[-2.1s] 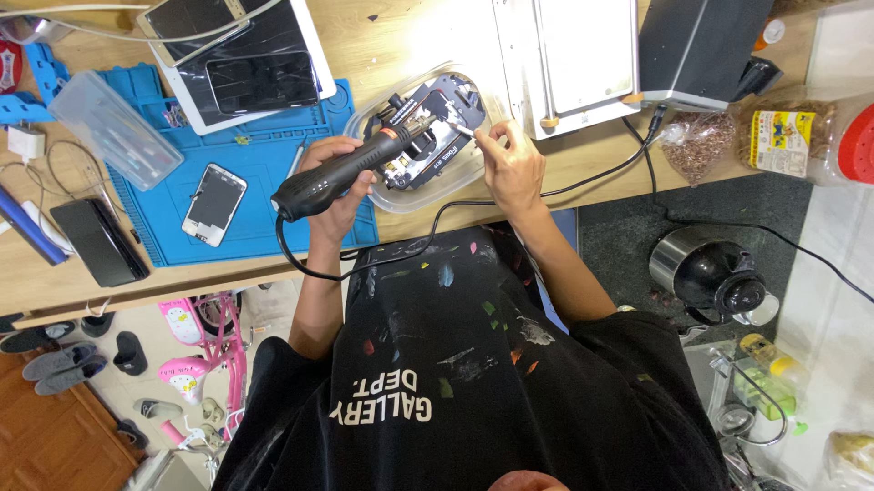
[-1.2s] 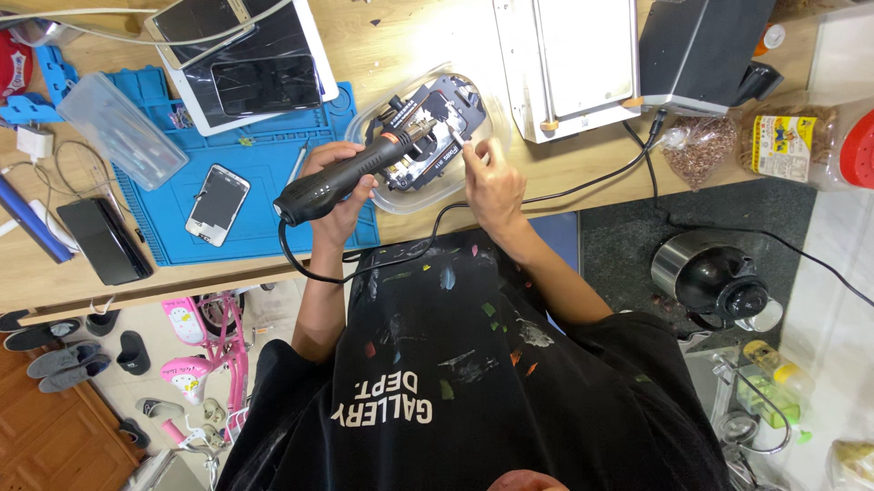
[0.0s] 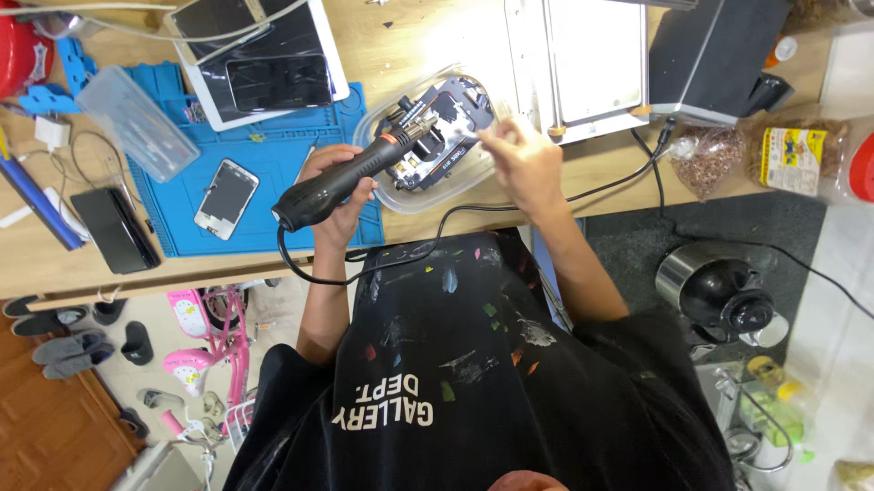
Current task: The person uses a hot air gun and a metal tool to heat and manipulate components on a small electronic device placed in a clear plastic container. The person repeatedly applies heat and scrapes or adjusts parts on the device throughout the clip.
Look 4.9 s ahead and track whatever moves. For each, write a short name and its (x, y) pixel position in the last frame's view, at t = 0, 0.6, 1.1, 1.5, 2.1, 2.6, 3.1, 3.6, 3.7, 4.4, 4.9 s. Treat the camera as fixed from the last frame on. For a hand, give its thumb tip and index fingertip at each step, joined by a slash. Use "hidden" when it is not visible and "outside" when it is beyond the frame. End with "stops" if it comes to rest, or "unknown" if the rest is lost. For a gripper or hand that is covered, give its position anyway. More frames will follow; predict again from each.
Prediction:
thin metal scraping tool: (470, 135) (464, 137) (464, 137) (464, 138) (468, 134) (467, 112) stops
right hand: (489, 147)/(479, 137) (474, 150)/(471, 139) (470, 158)/(467, 138) (469, 147)/(470, 140) (477, 145)/(475, 135) (482, 117)/(471, 116) (485, 120)/(472, 114) (479, 127)/(474, 122) (478, 133)/(473, 124) (483, 112)/(473, 114) (482, 114)/(472, 113)

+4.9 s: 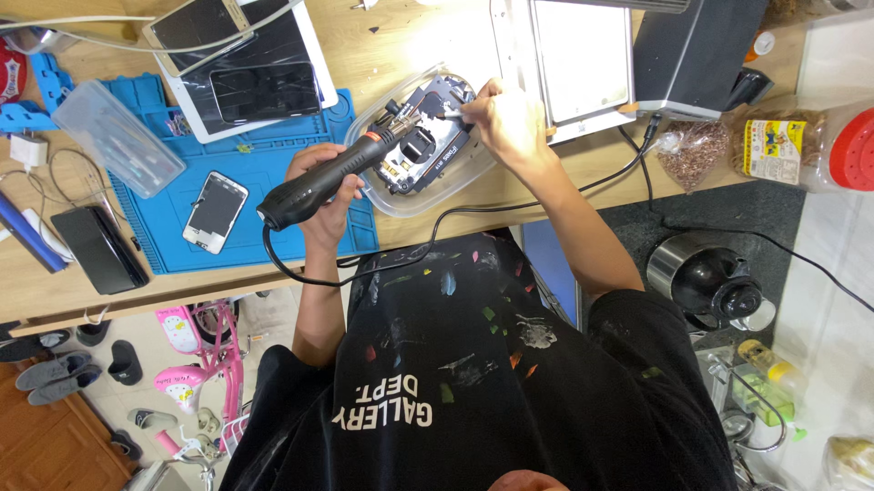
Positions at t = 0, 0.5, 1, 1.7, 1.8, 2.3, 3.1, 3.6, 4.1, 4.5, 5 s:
thin metal scraping tool: (456, 113) (452, 105) (456, 114) (462, 128) (462, 129) (457, 132) (455, 134) (459, 109) (451, 98) (464, 101) (452, 120)
right hand: (472, 112)/(462, 111) (473, 98)/(458, 103) (469, 119)/(462, 115) (474, 136)/(471, 127) (472, 139)/(470, 131) (468, 142)/(464, 134) (461, 150)/(459, 137) (472, 115)/(466, 116) (468, 90)/(464, 98) (483, 103)/(475, 98) (463, 129)/(459, 119)

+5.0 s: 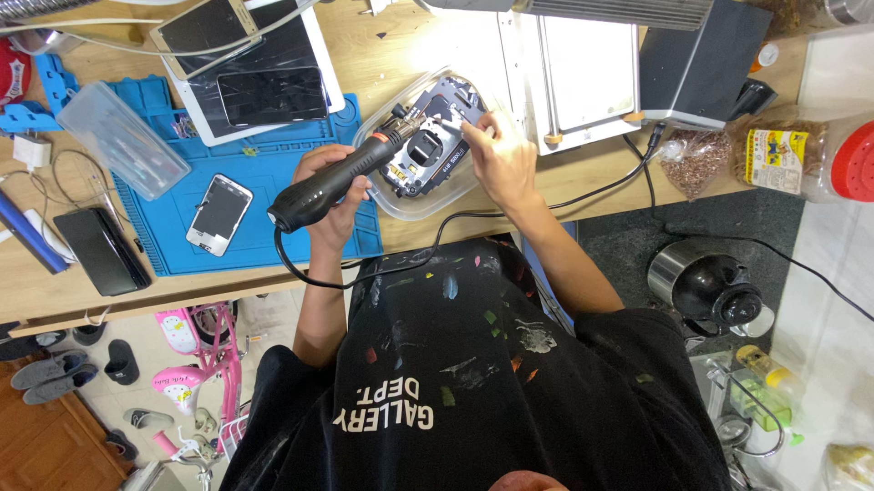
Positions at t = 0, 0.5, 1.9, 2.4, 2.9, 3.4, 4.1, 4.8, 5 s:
thin metal scraping tool: (456, 125) (459, 133) (461, 122) (451, 130) (464, 116) (453, 134) (468, 138) stops
right hand: (467, 135)/(463, 125) (467, 146)/(464, 135) (466, 130)/(466, 121) (453, 139)/(452, 132) (468, 127)/(470, 116) (453, 142)/(455, 135) (468, 147)/(470, 138) (477, 151)/(479, 142) (478, 146)/(479, 135)

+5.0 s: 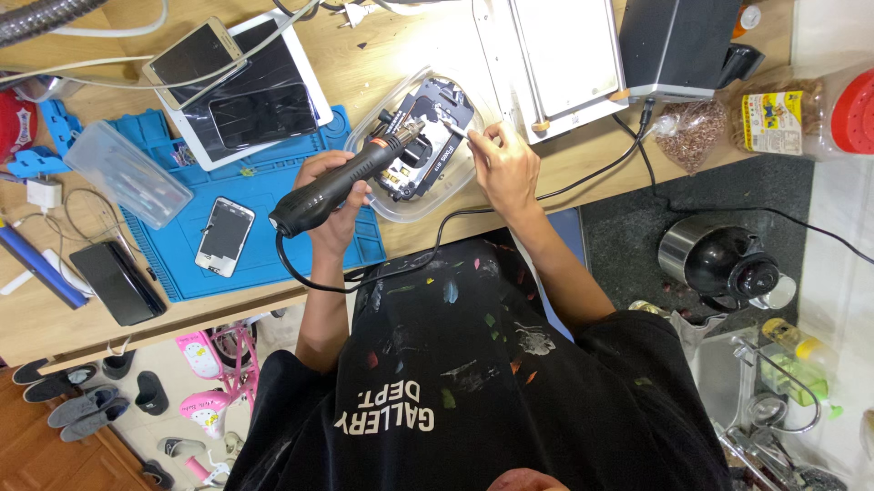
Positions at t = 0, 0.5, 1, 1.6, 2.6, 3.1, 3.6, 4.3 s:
black hot air gun: (339, 183) (337, 185) (337, 185) (337, 185) (321, 184) stops
thin metal scraping tool: (462, 132) (458, 114) (458, 119) (459, 125) (459, 115) (457, 126) (453, 113) (454, 122)
left hand: (363, 179)/(344, 161) (361, 180)/(342, 163) (361, 180)/(340, 162) (363, 180)/(343, 163) (343, 180)/(323, 162) stops
right hand: (470, 144)/(470, 134) (473, 120)/(471, 115) (477, 125)/(470, 119) (471, 132)/(469, 122) (471, 115)/(468, 109) (474, 131)/(467, 124) (478, 113)/(462, 110) (467, 126)/(462, 124)

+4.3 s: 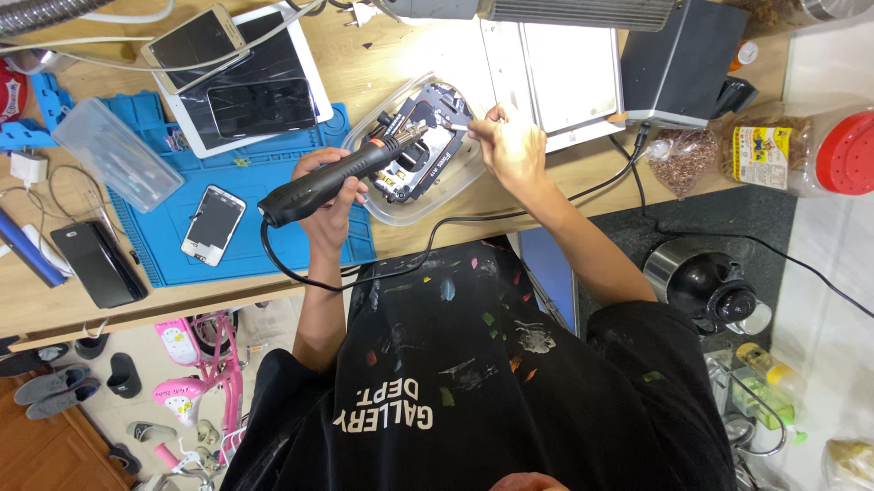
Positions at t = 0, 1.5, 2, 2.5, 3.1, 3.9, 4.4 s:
thin metal scraping tool: (462, 125) (458, 140) (455, 159) (461, 151) (460, 157) (456, 154) (454, 149)
left hand: (354, 176)/(336, 158) (355, 176)/(336, 157) (356, 178)/(334, 156) (374, 179)/(354, 155) (366, 179)/(346, 156) stops
right hand: (474, 131)/(469, 129) (468, 151)/(466, 141) (460, 174)/(463, 164) (465, 162)/(467, 153) (460, 167)/(463, 160) (459, 163)/(462, 156) (455, 158)/(458, 151)

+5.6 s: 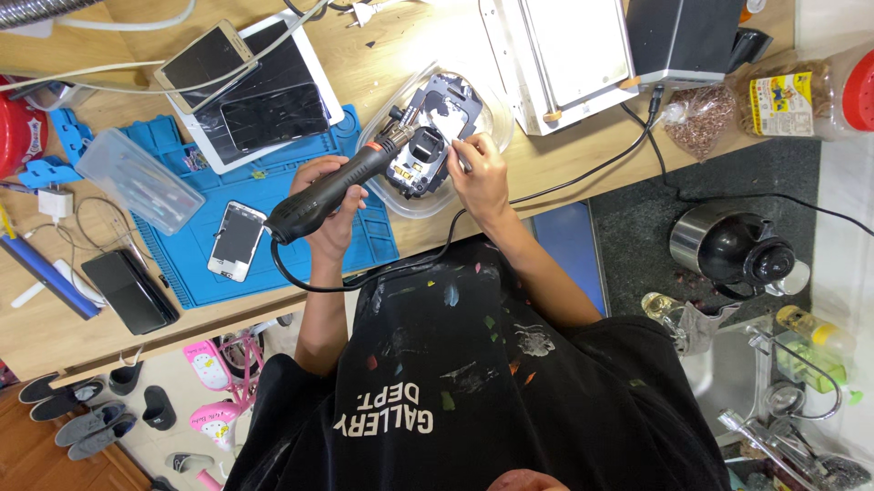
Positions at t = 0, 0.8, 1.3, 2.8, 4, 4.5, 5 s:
thin metal scraping tool: (449, 140) (449, 139) (448, 137) (461, 144) (456, 123) stops
left hand: (357, 184)/(336, 166) (357, 185)/(335, 167) (359, 186)/(337, 167) (355, 178)/(329, 156) stops
right hand: (450, 149)/(452, 141) (449, 146)/(452, 138) (448, 146)/(451, 138) (463, 157)/(466, 148) (464, 138)/(466, 129) (466, 137)/(466, 127) (463, 134)/(462, 123)

